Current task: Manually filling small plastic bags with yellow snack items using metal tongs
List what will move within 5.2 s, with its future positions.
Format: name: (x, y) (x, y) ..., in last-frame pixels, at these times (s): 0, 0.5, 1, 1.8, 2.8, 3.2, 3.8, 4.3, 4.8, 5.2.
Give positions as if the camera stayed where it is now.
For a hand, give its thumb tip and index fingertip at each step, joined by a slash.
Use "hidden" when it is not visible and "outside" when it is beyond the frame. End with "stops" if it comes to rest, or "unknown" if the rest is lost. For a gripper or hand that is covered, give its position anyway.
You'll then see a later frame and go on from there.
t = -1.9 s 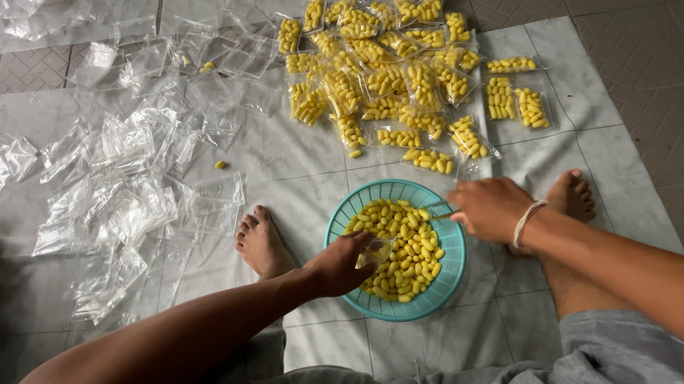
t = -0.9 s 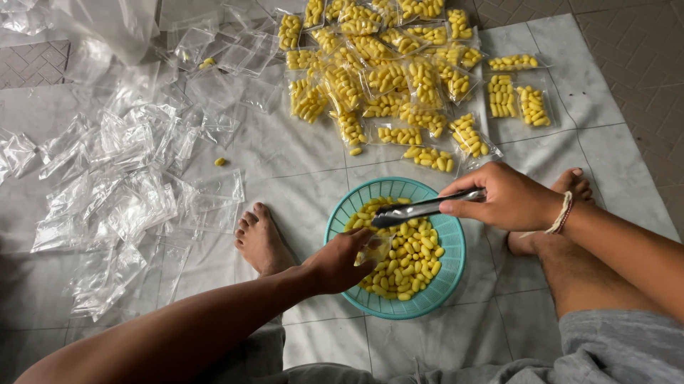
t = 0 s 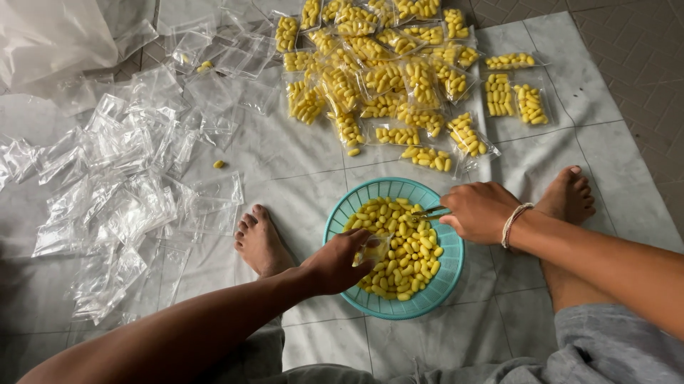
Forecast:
metal tongs: (432, 213) (431, 214) (428, 183) (413, 233) (433, 201) (433, 247) (422, 244) (418, 214) (425, 217) (397, 246)
right hand: (442, 222)/(454, 212) (442, 222)/(452, 213) (448, 184)/(434, 165) (427, 236)/(418, 225) (446, 209)/(444, 197) (440, 255)/(456, 243) (429, 253)/(431, 233) (425, 221)/(418, 206) (443, 219)/(426, 202) (408, 246)/(395, 233)

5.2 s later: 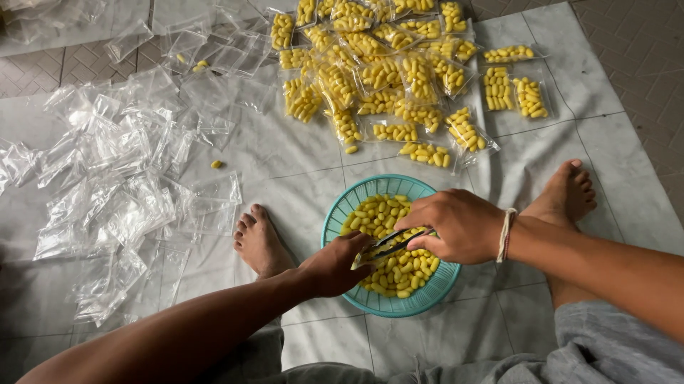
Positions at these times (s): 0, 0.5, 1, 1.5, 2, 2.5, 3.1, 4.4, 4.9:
metal tongs: (395, 244) (420, 175) (432, 238) (435, 207) (418, 225) (411, 217) (431, 224) (409, 224) (435, 210)
right hand: (407, 244)/(394, 231) (431, 187)/(422, 163) (442, 248)/(454, 235) (447, 208)/(444, 201) (436, 221)/(419, 210) (429, 221)/(416, 203) (440, 233)/(451, 221) (429, 223)/(410, 207) (447, 212)/(448, 203)

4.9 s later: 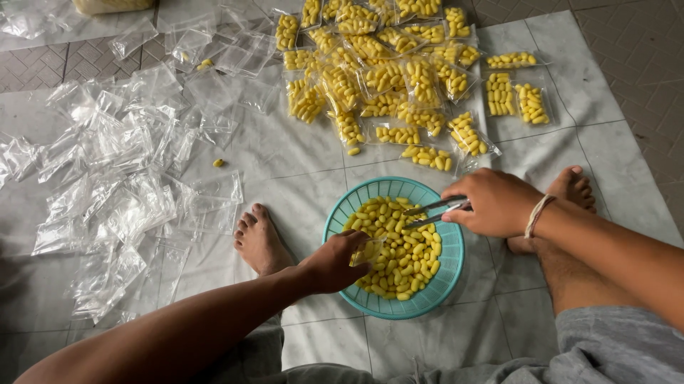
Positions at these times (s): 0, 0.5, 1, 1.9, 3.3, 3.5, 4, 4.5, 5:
metal tongs: (436, 212) (426, 224) (426, 224) (429, 209) (424, 205) (415, 220) (407, 231) (412, 211) (431, 206)
right hand: (449, 214)/(449, 205) (437, 228)/(444, 221) (435, 228)/(440, 220) (440, 215)/(444, 210) (442, 206)/(426, 190) (431, 219)/(416, 204) (421, 231)/(406, 218) (427, 214)/(414, 195) (441, 211)/(446, 206)

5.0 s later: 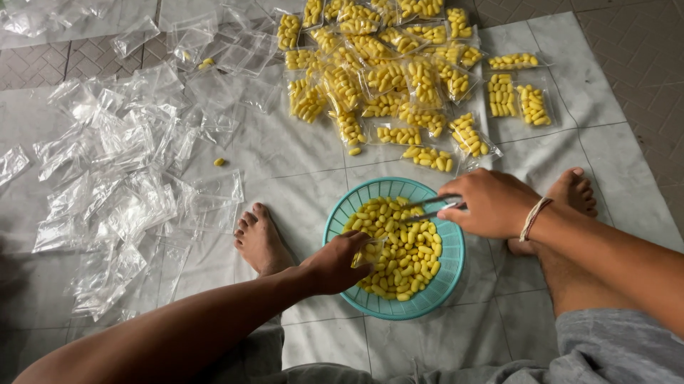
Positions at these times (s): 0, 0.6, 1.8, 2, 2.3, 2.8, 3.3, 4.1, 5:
metal tongs: (432, 208) (438, 234) (432, 206) (432, 193) (430, 186) (430, 194) (406, 239) (401, 225) (396, 220)
small clear bag of yellow snacks: (369, 254) (370, 256) (371, 255) (369, 255) (368, 254) (367, 254) (365, 261) (386, 269) (402, 294)
yellow snack piece: hidden hidden (409, 209) (401, 197) (382, 193) (376, 203) hidden hidden hidden
left hand: (367, 268)/(369, 248) (367, 270)/(373, 247) (369, 270)/(370, 248) (368, 269)/(369, 248) (370, 268)/(369, 247) (368, 267)/(368, 247) (368, 271)/(369, 250) (389, 260)/(389, 252) (402, 264)/(391, 247)
right hand: (442, 212)/(447, 208) (447, 244)/(458, 233) (443, 212)/(449, 203) (448, 201)/(445, 189) (445, 193)/(436, 173) (446, 203)/(432, 178) (421, 242)/(410, 227) (410, 266)/(405, 226) (404, 263)/(410, 267)

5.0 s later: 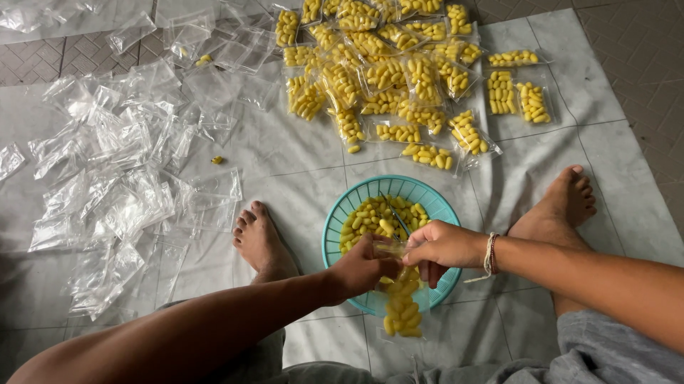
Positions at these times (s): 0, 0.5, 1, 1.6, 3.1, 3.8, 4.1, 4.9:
small clear bag of yellow snacks: (401, 293) (404, 293) (405, 281) (402, 284) (397, 288) (399, 271) (405, 192) (403, 141)
left hand: (401, 263)/(390, 246) (405, 260)/(403, 263) (399, 253)/(397, 248) (397, 250)/(397, 250) (400, 261)/(395, 260) (402, 245)/(394, 242) (387, 239)/(368, 220) (305, 227)/(285, 209)
right hand: (403, 262)/(409, 266) (411, 265)/(418, 266) (417, 252)/(422, 258) (416, 251)/(424, 258) (413, 258)/(413, 265) (415, 249)/(416, 254) (439, 178)/(433, 178) (517, 194)/(522, 178)

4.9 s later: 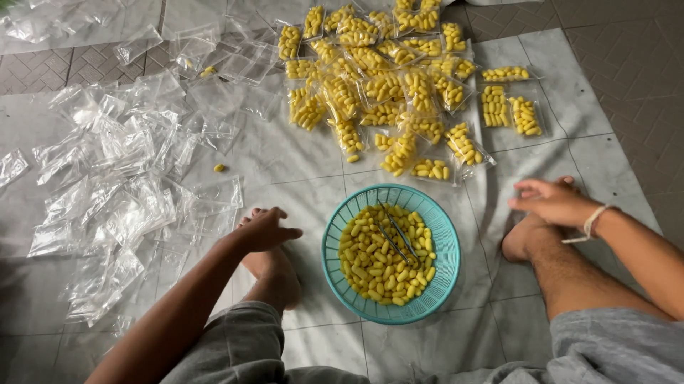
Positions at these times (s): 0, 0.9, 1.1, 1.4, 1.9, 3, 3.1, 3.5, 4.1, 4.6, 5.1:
empty clear plastic bag: (199, 261) (199, 261) (199, 261) (199, 261) (199, 261) (193, 256) (196, 257) (207, 252) (190, 244) (331, 175) (397, 181)
left hand: (303, 233)/(284, 216) (282, 240)/(262, 210) (277, 239)/(258, 211) (270, 240)/(254, 216) (277, 231)/(265, 209) (260, 233)/(253, 213) (255, 237)/(244, 220) (223, 273)/(188, 268) (188, 255)/(186, 249) (317, 153)/(329, 147) (409, 218)/(383, 137)
right hand: (508, 201)/(514, 187) (528, 234)/(533, 210) (529, 231)/(534, 201) (550, 200)/(556, 194) (566, 177)/(551, 193) (562, 183)/(547, 198) (565, 181)/(551, 195) (560, 185)/(548, 198) (574, 210)/(584, 219) (489, 197)/(477, 141) (421, 177)/(424, 193)

